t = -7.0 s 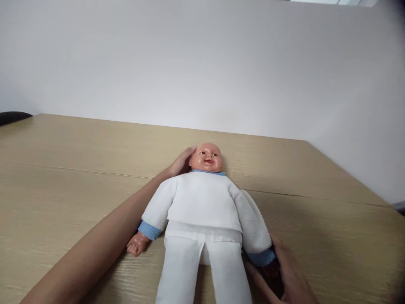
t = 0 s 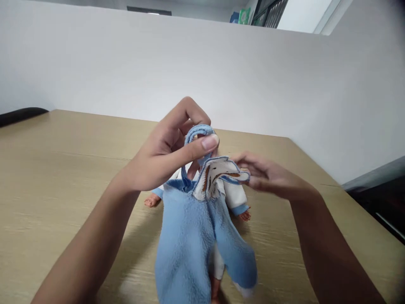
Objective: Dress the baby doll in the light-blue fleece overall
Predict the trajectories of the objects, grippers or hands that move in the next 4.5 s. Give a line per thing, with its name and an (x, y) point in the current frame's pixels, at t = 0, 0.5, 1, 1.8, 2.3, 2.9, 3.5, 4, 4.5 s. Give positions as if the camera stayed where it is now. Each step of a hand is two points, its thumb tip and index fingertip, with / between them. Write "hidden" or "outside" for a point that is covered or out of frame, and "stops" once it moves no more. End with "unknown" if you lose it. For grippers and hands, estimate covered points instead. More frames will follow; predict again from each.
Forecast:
light-blue fleece overall: (199, 224) (218, 214) (212, 219) (212, 218) (213, 215) (228, 209) (232, 208) (245, 253) (212, 301)
left hand: (217, 142)/(203, 139) (201, 181)/(206, 164) (210, 169)/(209, 167) (225, 184)/(228, 173) (215, 174)/(223, 172) (218, 170)/(216, 171) (199, 194)/(182, 201) (211, 239)/(210, 226) (191, 298)/(185, 267)
right hand: (241, 182)/(225, 166) (256, 184)/(250, 182) (236, 217)/(217, 179) (240, 242)/(207, 198) (229, 226)/(204, 199) (233, 202)/(210, 177) (233, 212)/(208, 181) (262, 250)/(253, 252) outside/(196, 299)

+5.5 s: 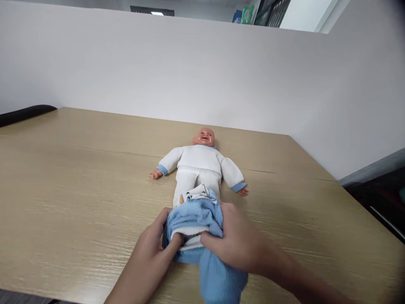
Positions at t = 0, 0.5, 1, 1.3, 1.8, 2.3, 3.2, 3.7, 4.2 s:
light-blue fleece overall: (204, 235) (194, 246) (196, 239) (197, 227) (200, 226) (209, 232) (213, 226) (217, 224) (220, 225)
left hand: (184, 227)/(184, 224) (177, 244)/(178, 240) (170, 242)/(170, 224) (173, 224)/(176, 218) (167, 222)/(170, 207) (210, 216)/(206, 187) (214, 222)/(218, 219) (218, 202)/(225, 200) (215, 231)/(224, 223)

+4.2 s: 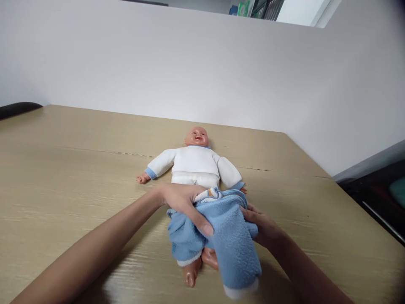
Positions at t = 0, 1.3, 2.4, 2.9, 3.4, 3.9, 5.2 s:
light-blue fleece overall: (214, 228) (209, 216) (215, 249) (209, 250) (210, 240) (208, 235) (196, 209)
left hand: (208, 237)/(218, 226) (205, 225)/(234, 201) (211, 250)/(213, 224) (206, 257)/(216, 219) (204, 252)/(219, 219) (202, 259)/(204, 219) (180, 174)/(176, 179)
right hand: (237, 211)/(226, 211) (246, 209)/(237, 220) (231, 268)/(241, 246) (231, 261)/(228, 241) (225, 248)/(234, 228) (231, 255)/(226, 229) (219, 183)/(219, 184)

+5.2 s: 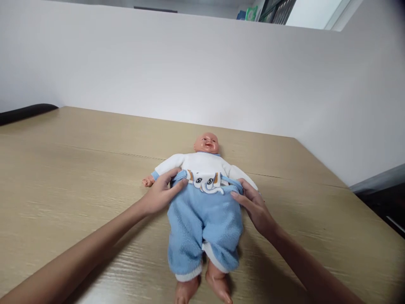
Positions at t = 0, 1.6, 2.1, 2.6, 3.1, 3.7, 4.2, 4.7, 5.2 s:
baby doll: (205, 184) (203, 192) (208, 188) (209, 192) (205, 196) stops
light-blue fleece overall: (205, 216) (202, 217) (210, 208) (210, 214) (206, 220) (205, 220) (206, 217) (203, 220) (204, 216)
left hand: (189, 178)/(185, 184) (174, 201)/(179, 193) (178, 182)/(179, 181) (187, 179)/(184, 179) (181, 176)/(181, 183) (181, 183)/(180, 187) (184, 176)/(189, 176) (181, 177)/(180, 182) (180, 173)/(178, 178)
right hand: (230, 190)/(229, 190) (231, 213)/(222, 192) (238, 191)/(241, 196) (235, 188)/(240, 200) (236, 188)/(237, 197) (230, 198)/(231, 200) (234, 188)/(227, 184) (232, 190)/(232, 191) (236, 185)/(236, 191)

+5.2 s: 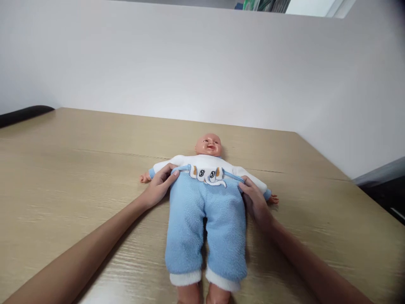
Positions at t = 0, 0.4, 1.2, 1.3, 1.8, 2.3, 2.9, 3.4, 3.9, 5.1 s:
left hand: (180, 172)/(178, 177) (175, 170)/(175, 169) (174, 172)/(175, 172) (174, 171)/(174, 172) (168, 183)/(167, 180) (170, 165)/(167, 166) (178, 161)/(174, 163) (189, 157)/(186, 159) (194, 158)/(195, 160) (175, 179)/(176, 177)
right hand: (237, 182)/(238, 188) (228, 156)/(229, 166) unknown

